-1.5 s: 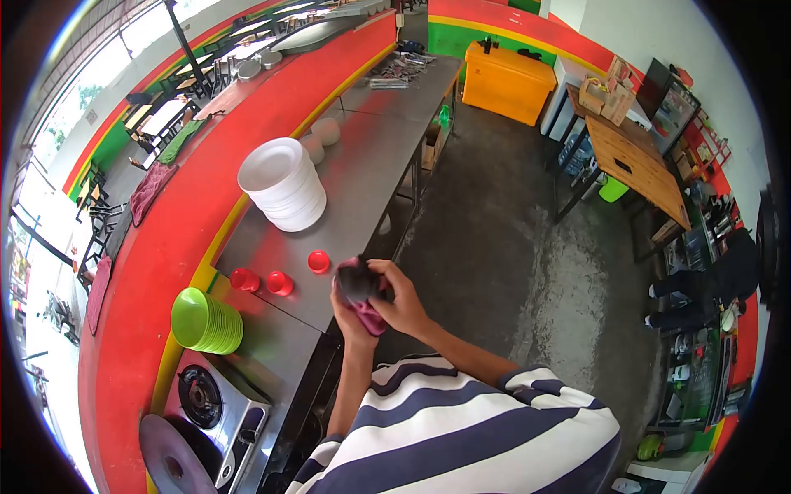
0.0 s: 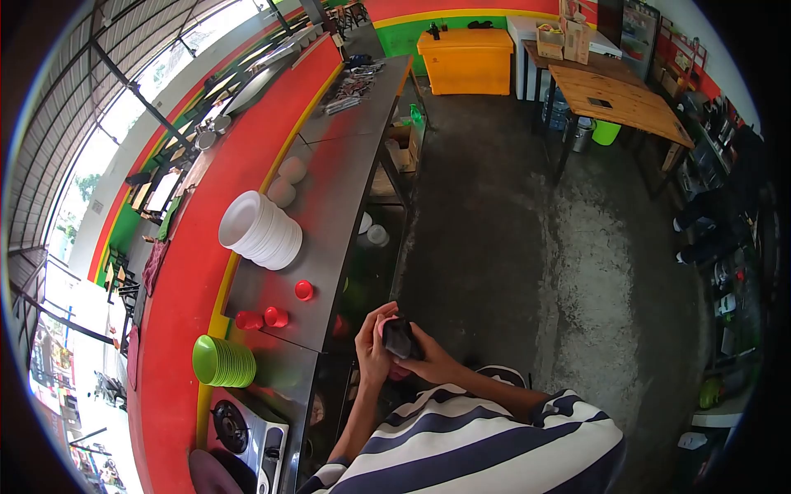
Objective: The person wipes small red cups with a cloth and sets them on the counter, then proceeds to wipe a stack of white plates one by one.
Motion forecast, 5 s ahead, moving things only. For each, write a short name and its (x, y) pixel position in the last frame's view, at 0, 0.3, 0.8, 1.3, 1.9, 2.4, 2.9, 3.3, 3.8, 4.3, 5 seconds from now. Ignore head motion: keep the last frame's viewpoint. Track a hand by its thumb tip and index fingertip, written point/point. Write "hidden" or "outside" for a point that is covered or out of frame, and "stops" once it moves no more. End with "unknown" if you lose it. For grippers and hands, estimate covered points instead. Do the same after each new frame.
pink and grey cloth: (399, 341) (419, 323) (425, 327) (421, 322) (429, 321) (426, 327) (437, 328) (412, 330) (335, 358) (307, 318) (321, 308)
small red cup: hidden (382, 342) (395, 347) (404, 354) (414, 353) (411, 359) (427, 366) (398, 366) (337, 349) (290, 333) (274, 315)
left hand: (382, 317)/(392, 306) (364, 323)/(378, 326) (363, 335)/(390, 345) (379, 335)/(401, 351) (391, 340)/(413, 350) (392, 346)/(412, 357) (407, 348)/(423, 364) (375, 352)/(393, 363) (339, 356)/(345, 350) (268, 330)/(279, 325) (274, 319)/(272, 312)
right hand: (398, 358)/(395, 330) (423, 336)/(415, 322) (409, 355)/(414, 326) (408, 332)/(410, 328) (418, 328)/(417, 327) (414, 334)/(414, 332) (425, 340)/(427, 338) (408, 344)/(411, 340) (350, 359)/(329, 345) (308, 322)/(308, 307) (319, 306)/(328, 300)

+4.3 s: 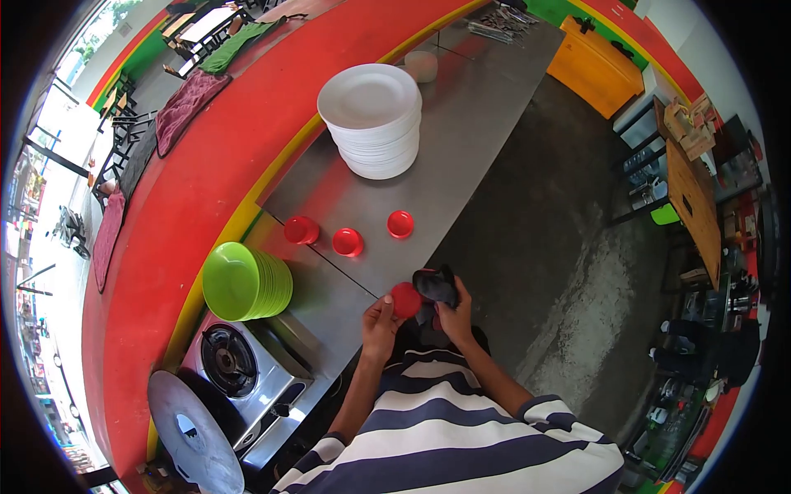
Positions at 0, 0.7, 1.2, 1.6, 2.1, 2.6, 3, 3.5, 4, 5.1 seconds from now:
pink and grey cloth: (435, 289) (449, 277) (433, 271) (447, 272) (447, 252) (431, 257) (408, 276) (383, 278) (406, 273) (416, 288)
small red cup: (404, 300) (347, 240) stops
small red cup: (400, 224) (400, 224) (400, 224) (401, 220) (418, 243) (413, 270) (391, 285) (369, 294) (390, 290) (391, 289)
left hand: (387, 296)/(402, 291) (356, 252)/(356, 241) (412, 239)/(410, 226) (407, 232)/(405, 227) (401, 237)/(405, 245) (404, 258)/(408, 261) (374, 279)/(385, 281) (347, 291)/(360, 288) (373, 283)/(384, 284) (365, 286)/(379, 288)
right hand: (436, 295)/(441, 276) (451, 277)/(457, 269) (437, 268)/(439, 264) (451, 269)/(453, 264) (476, 253)/(462, 239) (420, 263)/(438, 244) (401, 287)/(417, 258) (378, 290)/(384, 266) (398, 283)/(407, 267) (422, 286)/(412, 272)

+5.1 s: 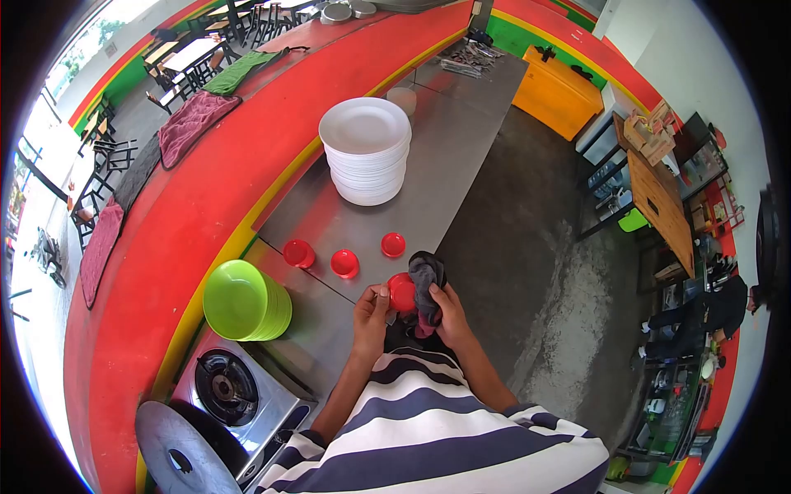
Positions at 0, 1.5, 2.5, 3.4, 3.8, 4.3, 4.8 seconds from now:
pink and grey cloth: (426, 288) (389, 309) (386, 297) (379, 253) (408, 237) (404, 240) (411, 245)
small red cup: (402, 293) (376, 314) (366, 294) (342, 271) (344, 261) stops
left hand: (381, 288)/(393, 290) (372, 295)/(384, 280) (364, 287)/(366, 269) (333, 271)/(326, 268) (334, 260)/(324, 262) (341, 253)/(336, 252) (392, 243)/(384, 238)
right hand: (433, 284)/(421, 275) (374, 317)/(372, 301) (371, 306)/(372, 286) (374, 250)/(374, 243) (401, 236)/(407, 226) (398, 238)/(401, 229) (406, 239)/(408, 232)

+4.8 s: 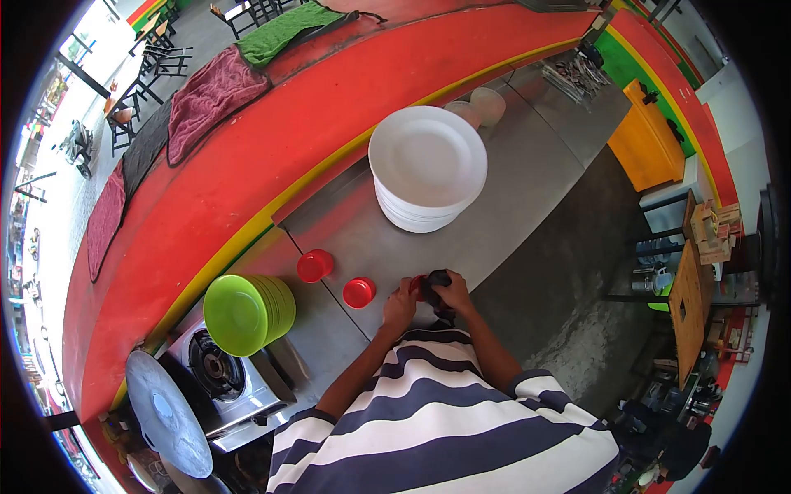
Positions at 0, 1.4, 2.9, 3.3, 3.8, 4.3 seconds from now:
pink and grey cloth: (436, 291) (417, 347) (441, 394) (445, 408) (424, 402) (393, 387)
small red cup: (417, 285) hidden (418, 379) (393, 371) (416, 390) (379, 384)
left hand: (416, 290)/(410, 280) (414, 328)/(428, 326) (432, 383)/(438, 346) (373, 350)/(402, 355) (410, 383)/(418, 390) (375, 367)/(374, 387)
right hand: (434, 284)/(440, 275) (411, 358)/(419, 343) (447, 370)/(434, 359) (458, 413)/(450, 382) (435, 398)/(431, 388) (409, 374)/(394, 369)

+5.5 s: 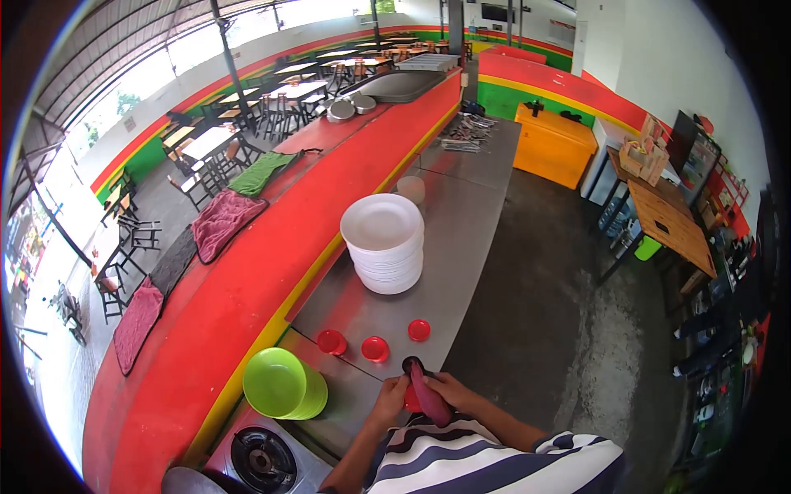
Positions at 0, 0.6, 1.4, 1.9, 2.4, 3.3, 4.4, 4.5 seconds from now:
pink and grey cloth: (425, 390) (404, 401) (432, 349) (439, 332) (428, 323) (427, 333) (422, 337) (422, 337)
small red cup: (413, 398) (391, 411) (382, 351) (370, 340) (374, 341) (385, 342) (372, 332) (372, 332)
left hand: (405, 367)/(415, 386) (376, 386)/(391, 399) (374, 350)/(380, 358) (380, 348)/(378, 345) (387, 352)/(383, 348) (392, 347)/(383, 333) (390, 332)/(375, 309) (402, 330)/(383, 306)
right hand: (424, 374)/(417, 385) (395, 387)/(392, 397) (435, 335)/(430, 340) (437, 327)/(444, 325) (426, 327)/(435, 315) (429, 348)/(436, 329) stops

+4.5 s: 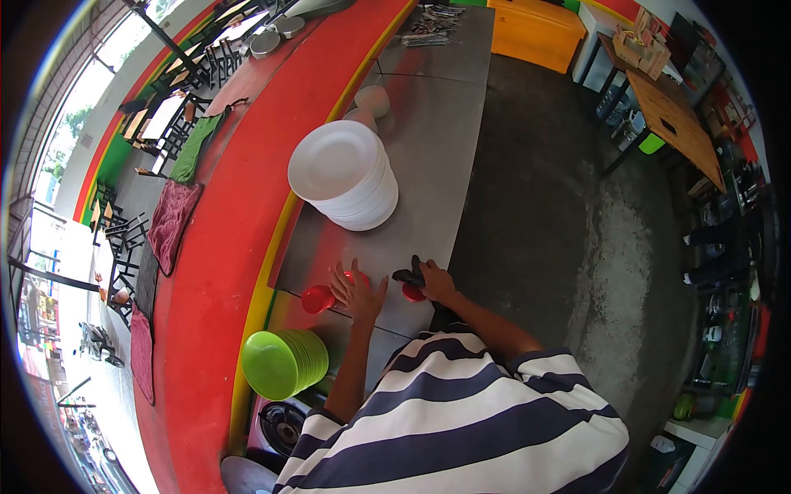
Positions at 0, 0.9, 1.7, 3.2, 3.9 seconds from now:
pink and grey cloth: (410, 274) (414, 323) (418, 375) (527, 226) (543, 227)
small red cup: (413, 291) hidden (376, 374) hidden (542, 233)
left hand: (382, 279)/(354, 259) (397, 305)/(401, 297) (393, 359)/(377, 330) (510, 229)/(495, 211) (502, 218)/(521, 204)
right hand: (421, 287)/(421, 268) (410, 331)/(409, 324) (397, 373)/(388, 359) (539, 249)/(531, 227) (548, 204)/(532, 205)

